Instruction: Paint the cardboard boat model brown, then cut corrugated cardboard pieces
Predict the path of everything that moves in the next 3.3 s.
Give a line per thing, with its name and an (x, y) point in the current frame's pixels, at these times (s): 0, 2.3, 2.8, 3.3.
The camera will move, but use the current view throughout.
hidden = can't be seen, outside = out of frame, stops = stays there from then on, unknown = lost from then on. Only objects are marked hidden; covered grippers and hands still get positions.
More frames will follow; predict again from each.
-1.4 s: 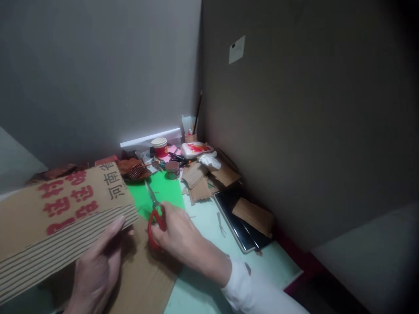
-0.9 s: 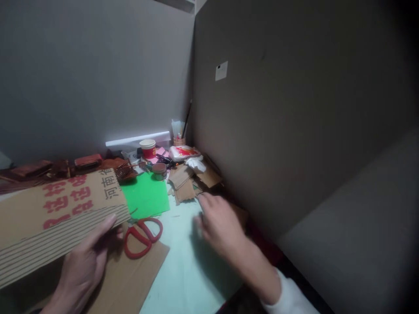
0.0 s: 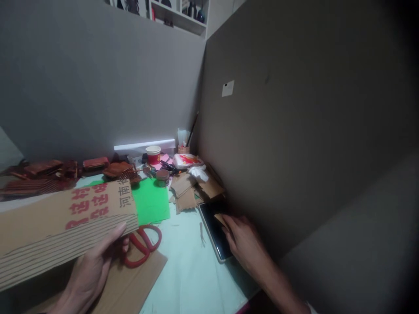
black smartphone: (215, 231) (219, 246) (211, 238) (210, 237)

